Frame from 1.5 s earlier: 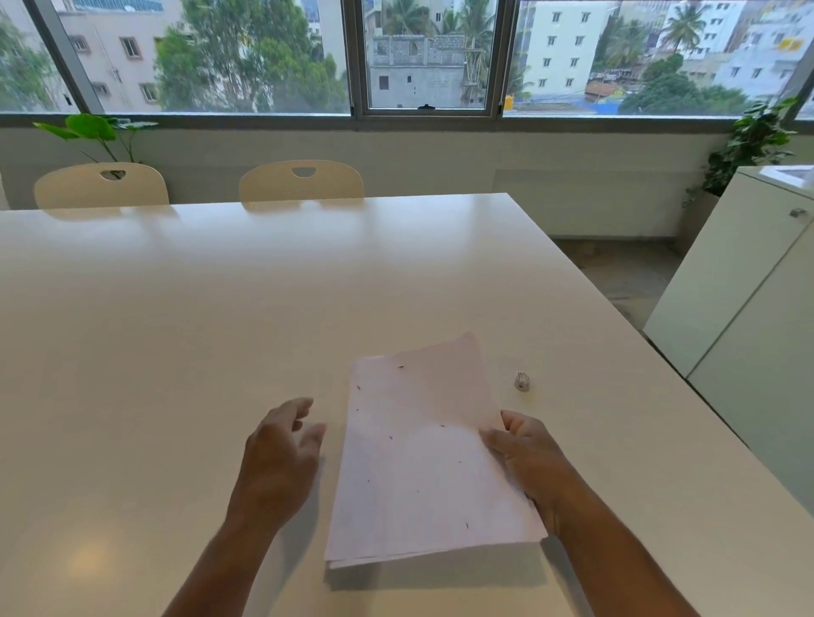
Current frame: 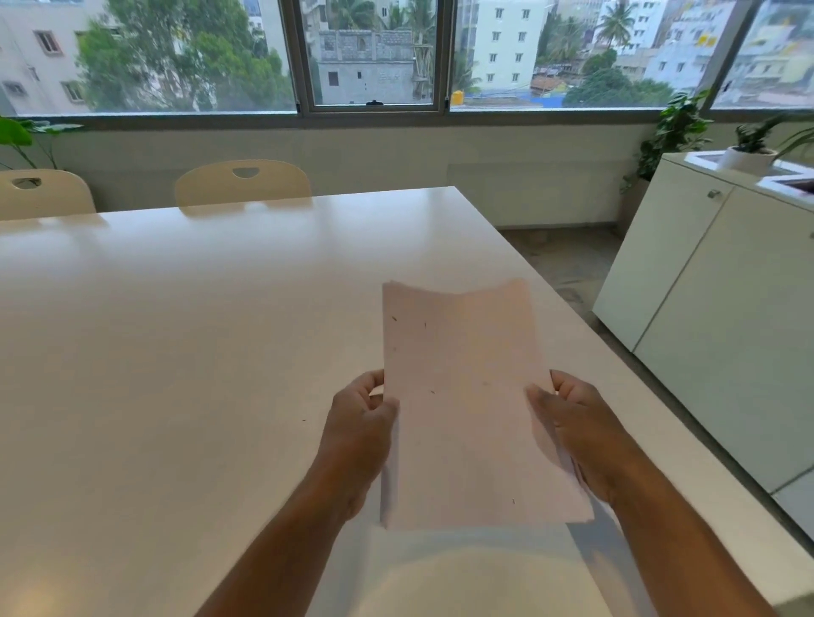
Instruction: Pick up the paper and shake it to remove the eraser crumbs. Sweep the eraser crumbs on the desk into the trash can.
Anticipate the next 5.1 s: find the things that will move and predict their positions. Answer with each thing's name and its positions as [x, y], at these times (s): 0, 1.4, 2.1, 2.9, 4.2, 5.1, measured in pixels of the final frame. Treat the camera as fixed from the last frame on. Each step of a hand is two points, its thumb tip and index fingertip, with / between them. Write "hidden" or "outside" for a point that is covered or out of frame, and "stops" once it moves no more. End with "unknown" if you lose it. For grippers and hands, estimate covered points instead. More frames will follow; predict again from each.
stack of pale pink paper: [471, 407] [553, 300] [485, 293] [355, 334] stops
dark eraser crumbs: [435, 385] [503, 441] stops
left hand: [392, 400]/[407, 379] [474, 359]/[490, 358] [420, 344]/[438, 335] [295, 358]/[314, 353] [449, 478]/[410, 415] [465, 457]/[405, 416]
right hand: [528, 385]/[516, 384] [608, 360]/[606, 337] [559, 335]/[567, 313] [418, 340]/[407, 340] [583, 404]/[571, 390] [583, 435]/[564, 415]

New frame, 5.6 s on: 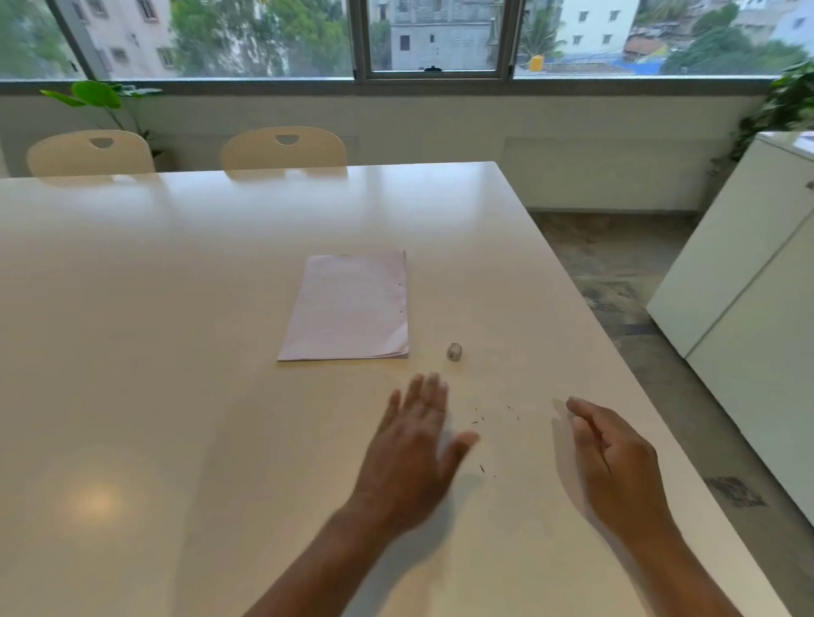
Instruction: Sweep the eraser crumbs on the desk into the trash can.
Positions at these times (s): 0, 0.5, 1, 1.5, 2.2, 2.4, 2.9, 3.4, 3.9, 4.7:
left hand: [471, 429]/[441, 380] [544, 465]/[498, 403] [498, 424]/[460, 374] [652, 469]/[567, 400] [580, 456]/[500, 398] [639, 465]/[565, 401] [603, 443]/[542, 389] [682, 443]/[615, 393] [646, 432]/[540, 389] [646, 451]/[554, 407]
right hand: [583, 418]/[568, 401] [595, 414]/[587, 404] [629, 420]/[608, 411] [634, 395]/[614, 383] [584, 364]/[565, 351] [581, 359]/[562, 348] [599, 353]/[572, 338] [606, 339]/[570, 335] stops

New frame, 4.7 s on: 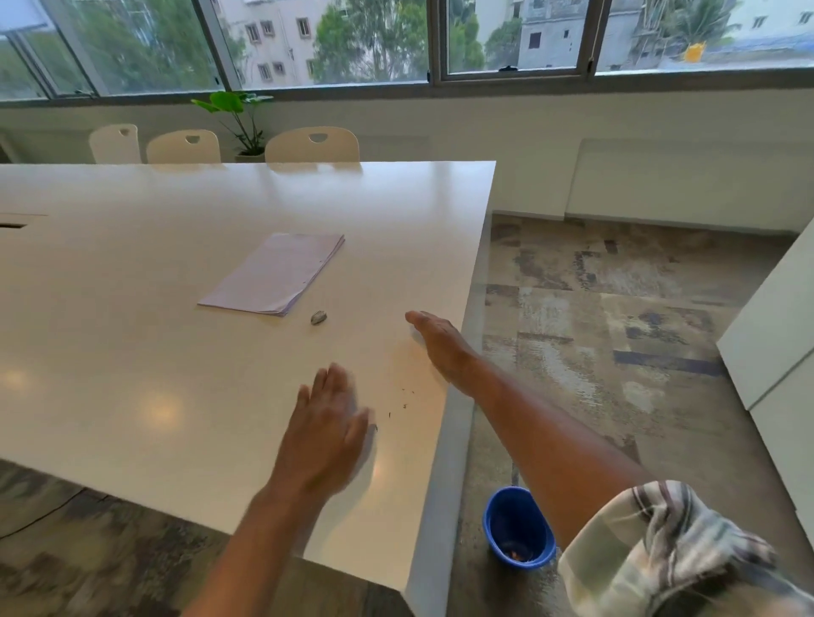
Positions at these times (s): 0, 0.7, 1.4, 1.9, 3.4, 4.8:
blue plastic trash can: [519, 528] [519, 528] [519, 528] [519, 528] [521, 524] [571, 450]
left hand: [365, 408]/[344, 367] [363, 408]/[348, 360] [415, 365]/[398, 330] [428, 305]/[423, 302] [491, 525]/[480, 518] [517, 465]/[520, 430]
right hand: [408, 313]/[405, 314] [415, 312]/[408, 312] [407, 307]/[404, 308] [493, 305]/[479, 304] [560, 535]/[562, 532] [618, 473]/[613, 444]

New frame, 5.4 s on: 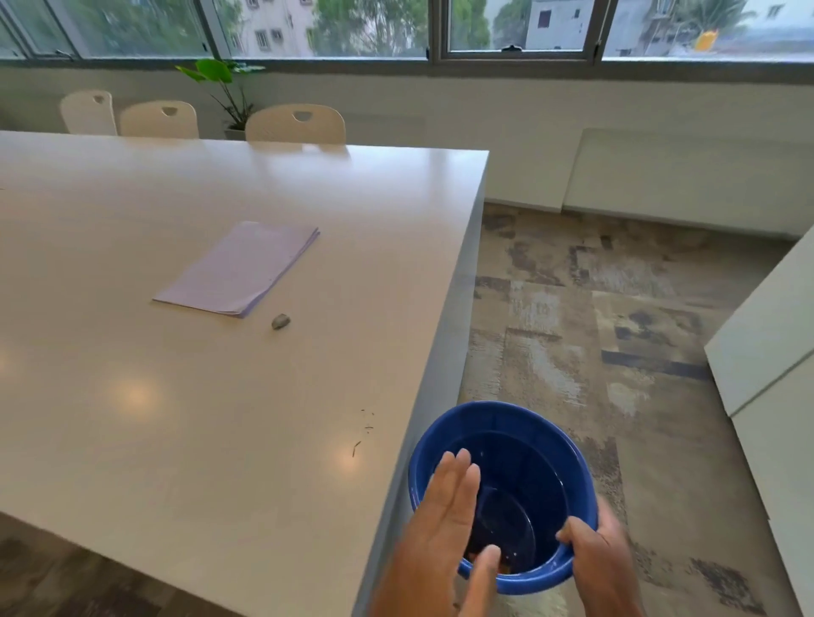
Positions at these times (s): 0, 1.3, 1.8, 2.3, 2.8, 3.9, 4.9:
blue plastic trash can: [504, 496] [509, 500] [498, 497] [501, 500] [495, 497] [503, 505] [567, 494]
left hand: [506, 556]/[475, 455] [552, 498]/[514, 411] [398, 432]/[369, 367] [518, 485]/[490, 407] [402, 413]/[373, 360] [502, 452]/[471, 387] [496, 496]/[510, 479]
right hand: [557, 546]/[553, 510] [554, 536]/[551, 492] [555, 538]/[549, 498] [552, 547]/[547, 501] [551, 541]/[548, 501] [551, 546]/[547, 503] [627, 526]/[624, 498]

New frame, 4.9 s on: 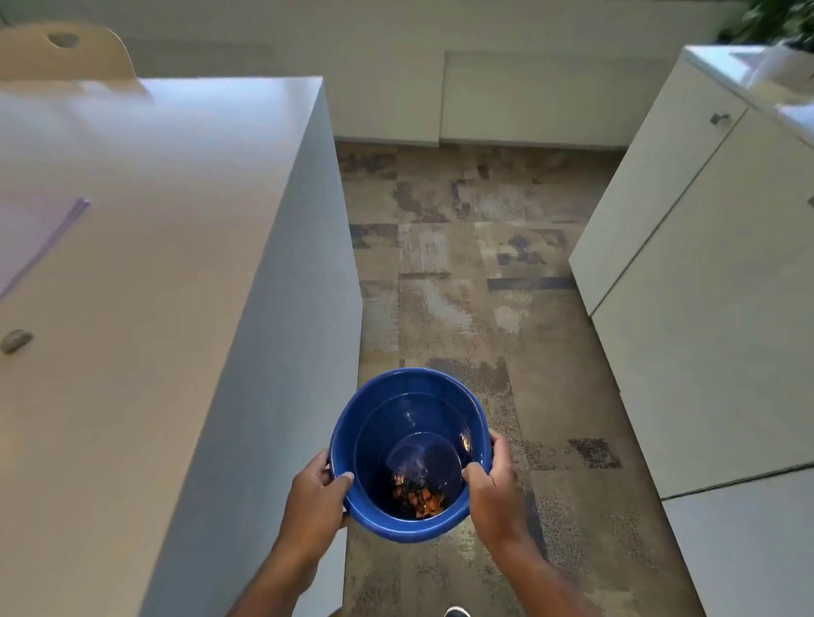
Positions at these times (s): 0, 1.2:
blue plastic trash can: [411, 454] [401, 480]
left hand: [346, 475]/[357, 454] [372, 491]/[376, 484]
right hand: [470, 467]/[466, 441] [433, 489]/[428, 484]

